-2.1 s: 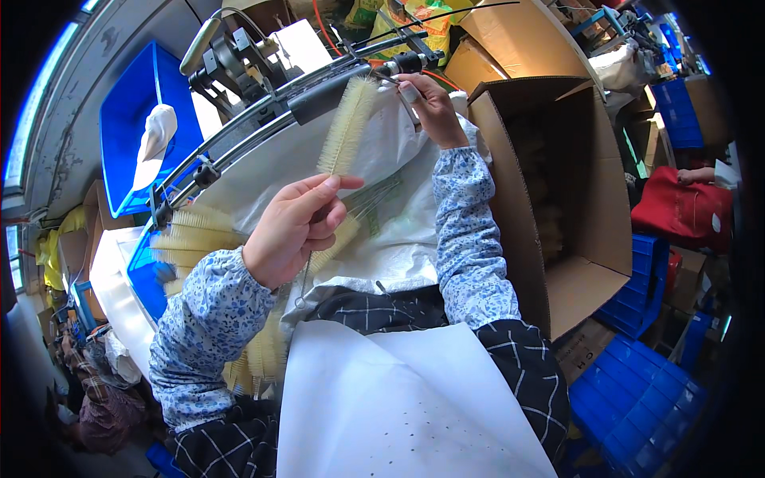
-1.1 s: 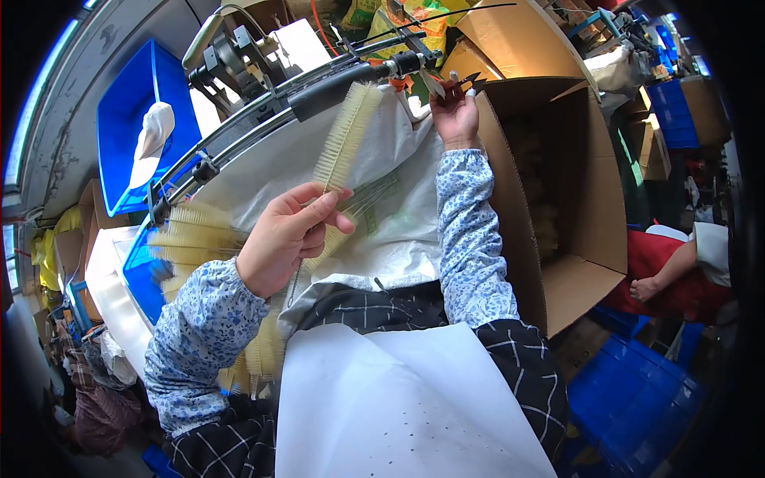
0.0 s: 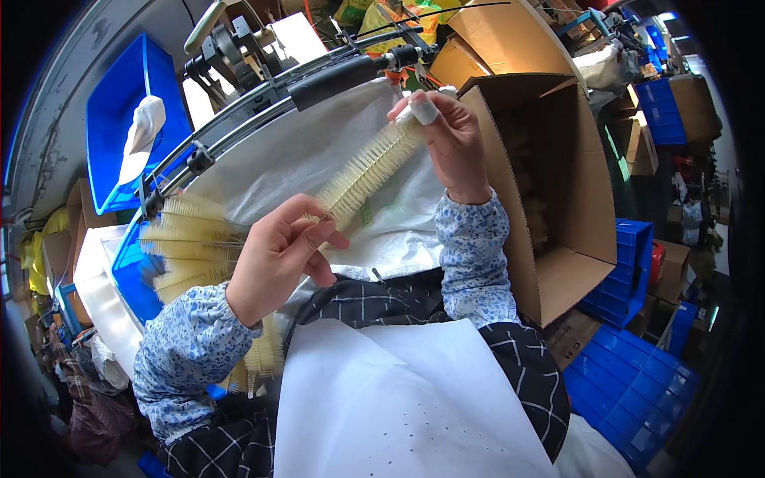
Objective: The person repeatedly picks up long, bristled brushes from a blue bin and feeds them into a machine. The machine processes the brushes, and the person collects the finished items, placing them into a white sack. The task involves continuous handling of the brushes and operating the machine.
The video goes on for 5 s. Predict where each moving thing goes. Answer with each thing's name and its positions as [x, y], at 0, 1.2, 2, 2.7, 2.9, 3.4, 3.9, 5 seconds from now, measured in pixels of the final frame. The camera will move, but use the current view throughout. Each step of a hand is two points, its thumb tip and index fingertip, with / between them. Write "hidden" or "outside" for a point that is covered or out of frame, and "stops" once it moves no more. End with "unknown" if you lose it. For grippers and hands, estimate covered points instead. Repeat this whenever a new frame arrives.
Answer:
cream bottle brush: [368, 171] [351, 158] [317, 159] [364, 92] [370, 70] [362, 74] [364, 75] [367, 81]
small metal snips: hidden [430, 84] [430, 84] [472, 31] [409, 34] [383, 39] [385, 40] [404, 35]
left hand: [327, 226]/[330, 226] [319, 206]/[332, 218] [296, 193]/[313, 201] [337, 139]/[360, 148] [346, 113]/[369, 122] [341, 113]/[360, 123] [344, 115]/[360, 124] [352, 121]/[345, 126]
right hand: [416, 102]/[397, 113] [398, 116]/[371, 130] [446, 106]/[433, 105] [468, 46]/[448, 55] [419, 48]/[411, 34] [396, 51]/[392, 43] [394, 50]/[389, 46] [414, 48]/[406, 43]

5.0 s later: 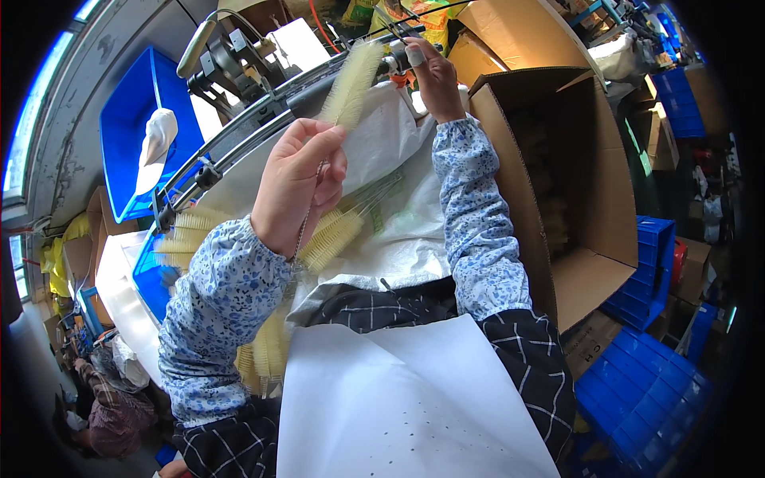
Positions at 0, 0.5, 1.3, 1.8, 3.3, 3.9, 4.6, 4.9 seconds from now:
cream bottle brush: [351, 87] [343, 90] [290, 187] [239, 303] [280, 60] [281, 57] [294, 45] [277, 54]
cream bottle brush: hidden hidden hidden hidden [201, 348] [205, 346] [212, 332] [213, 334]
small metal snips: [398, 35] [379, 50] hidden hidden hidden hidden hidden hidden
left hand: [339, 129]/[334, 134] [334, 130]/[329, 134] [352, 236]/[363, 224] [220, 337]/[198, 308] [183, 385]/[175, 375] [197, 379]/[178, 363] [199, 370]/[180, 351] [203, 376]/[183, 355]
right hand: [408, 48]/[402, 43] [392, 56]/[386, 49] [330, 229]/[302, 165] [315, 288]/[277, 264] [310, 53]/[307, 43] [312, 37]/[295, 39] [344, 43]/[346, 19] [330, 47]/[332, 27]

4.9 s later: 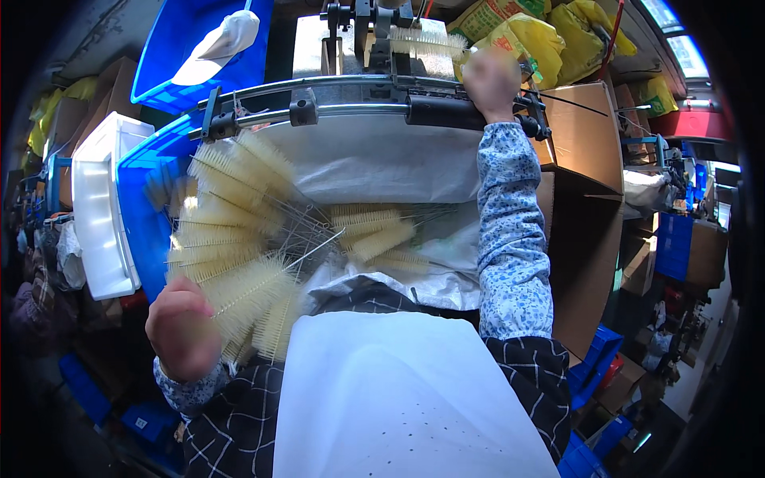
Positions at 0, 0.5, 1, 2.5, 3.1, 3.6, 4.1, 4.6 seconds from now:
cream bottle brush: [427, 44] [413, 41] [366, 38] [380, 222] stops
cream bottle brush: [249, 294] [253, 299] [274, 303] [331, 292] [435, 58] [432, 53] [427, 47] [441, 47]
cream bottle brush: hidden hidden hidden hidden [281, 301] [277, 302] [284, 288] [237, 303]
sliding machine carriage with black grip: [445, 111] [431, 110] [374, 107] [461, 118] stops
left hand: [214, 339]/[199, 308] [219, 347]/[201, 313] [245, 351]/[230, 319] [288, 319]/[284, 302] [292, 361]/[285, 320] [264, 337]/[265, 311] [269, 316]/[270, 313] [203, 341]/[173, 336]
right hand: [464, 68]/[475, 53] [453, 63]/[461, 50] [405, 59]/[416, 46] [438, 235]/[419, 191] [451, 68]/[444, 51] [450, 64]/[439, 46] [439, 51]/[428, 37] [477, 72]/[487, 55]

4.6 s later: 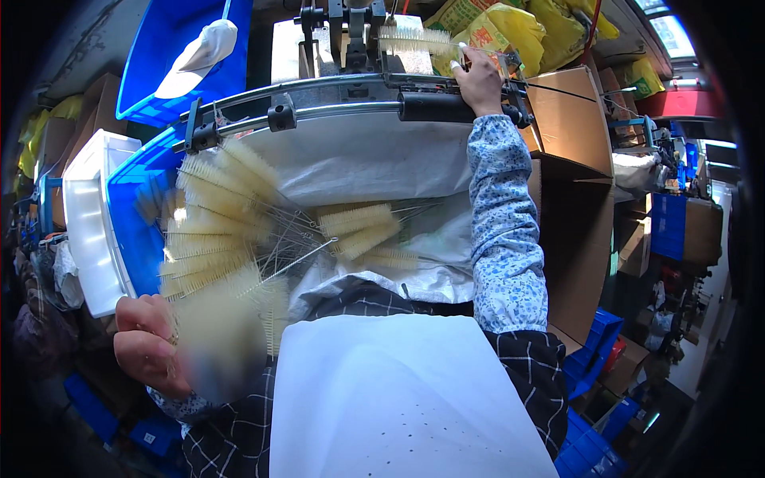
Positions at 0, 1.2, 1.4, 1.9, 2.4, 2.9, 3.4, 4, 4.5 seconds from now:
cream bottle brush: [415, 41] [335, 37] [363, 38] [428, 38] [403, 104] [362, 223] stops
cream bottle brush: [221, 311] [249, 327] [237, 321] [211, 265] [317, 244] [417, 49] [406, 43] [401, 37] [417, 37]
cream bottle brush: hidden hidden hidden hidden hidden [239, 318] [239, 318] [208, 294] [210, 296]
sliding machine carriage with black grip: [436, 108] [354, 104] [388, 104] [436, 106] stops
left hand: [190, 350]/[161, 347] [201, 365]/[169, 347] [185, 354]/[160, 340] [142, 288]/[132, 254] [264, 272]/[256, 244] [245, 355]/[224, 320] [241, 353]/[228, 315] [164, 345]/[156, 322] [166, 339]/[156, 307]
right hand: [453, 63]/[462, 45] [381, 56]/[389, 41] [412, 56]/[417, 44] [488, 50]/[484, 42] [368, 242]/[347, 215] [441, 63]/[434, 51] [429, 55]/[423, 45] [427, 46]/[417, 34] [456, 59]/[466, 42]

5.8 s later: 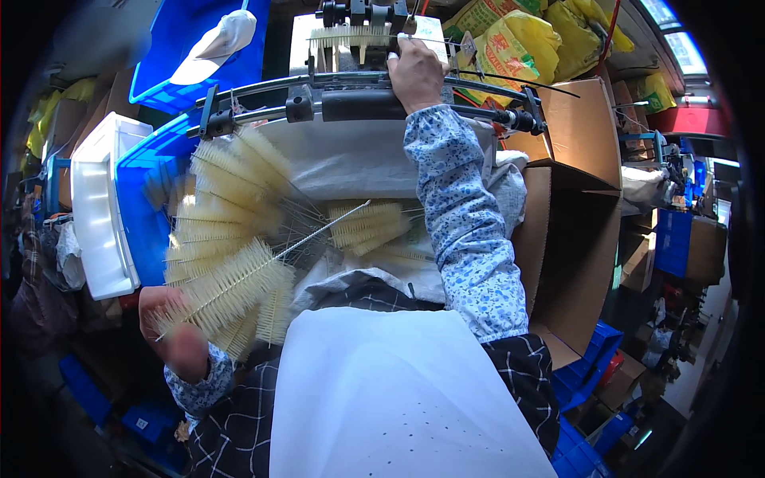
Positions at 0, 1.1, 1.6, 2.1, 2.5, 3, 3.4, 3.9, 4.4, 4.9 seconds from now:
cream bottle brush: [351, 37] [431, 112] [358, 214] stops
cream bottle brush: [229, 287] [234, 276] [311, 166] [415, 48] [414, 49] [418, 43] [419, 42] [377, 39] [353, 38] [433, 40]
cream bottle brush: [275, 313] [275, 313] [275, 313] [280, 282] [271, 278] [213, 291] [211, 289] [220, 303] [253, 298] [201, 287]
sliding machine carriage with black grip: [362, 105] [434, 109] [434, 109] [434, 109] [434, 109] [434, 109] [433, 110] [395, 105] [366, 104] [442, 109]
left hand: [181, 334]/[171, 296] [181, 314]/[176, 281] [271, 327]/[252, 283] [285, 335]/[287, 303] [277, 321]/[278, 305] [176, 330]/[150, 309] [166, 323]/[145, 299] [180, 331]/[155, 305] [204, 326]/[176, 298] [169, 305]/[158, 279]
right hand: [394, 57]/[403, 43] [497, 118]/[490, 99] [349, 162]/[341, 147] [429, 57]/[434, 48] [427, 59]/[429, 52] [440, 53]/[444, 29] [456, 65]/[464, 48] [423, 58]/[430, 44] [398, 58]/[405, 44] [482, 55]/[484, 47]

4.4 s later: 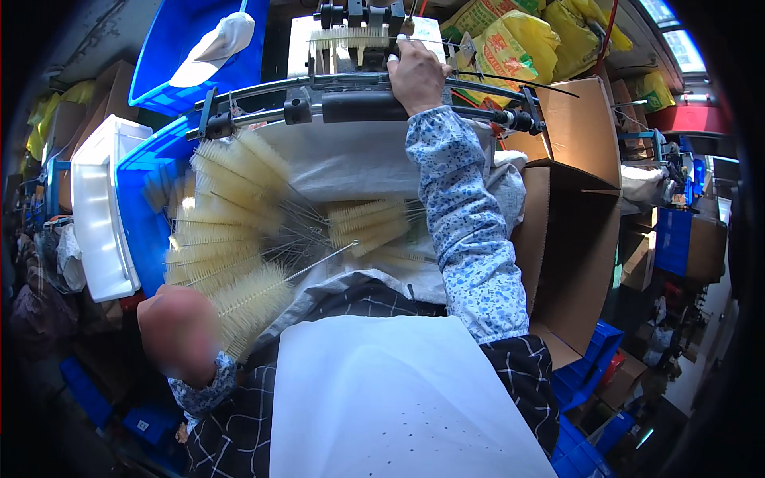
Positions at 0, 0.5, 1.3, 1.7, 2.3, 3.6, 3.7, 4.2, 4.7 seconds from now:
cream bottle brush: [350, 39] [432, 42] [376, 195] stops
cream bottle brush: [249, 301] [208, 289] [276, 275] [417, 52] [412, 46] [365, 36] [355, 36] [402, 39] [446, 45]
cream bottle brush: hidden hidden hidden [221, 275] [237, 276] [222, 331] [234, 332] [208, 308] [209, 262]
sliding machine carriage with black grip: [362, 106] [438, 111] [438, 111] [438, 111] [438, 111] [381, 103] [368, 102] [423, 106] [451, 110]
left hand: [202, 328]/[174, 301] [168, 307]/[157, 281] [268, 292]/[249, 248] [212, 296]/[199, 269] [207, 302]/[207, 285] [161, 371]/[150, 359] [172, 374]/[159, 359] [163, 354]/[139, 326] [148, 276]/[143, 246]
right hand: [395, 60]/[402, 46] [479, 56]/[481, 48] [317, 272]/[299, 250] [439, 63]/[435, 49] [436, 49]/[423, 37] [410, 55]/[416, 44] [400, 55]/[409, 41] [445, 62]/[451, 50] [510, 63]/[507, 57]

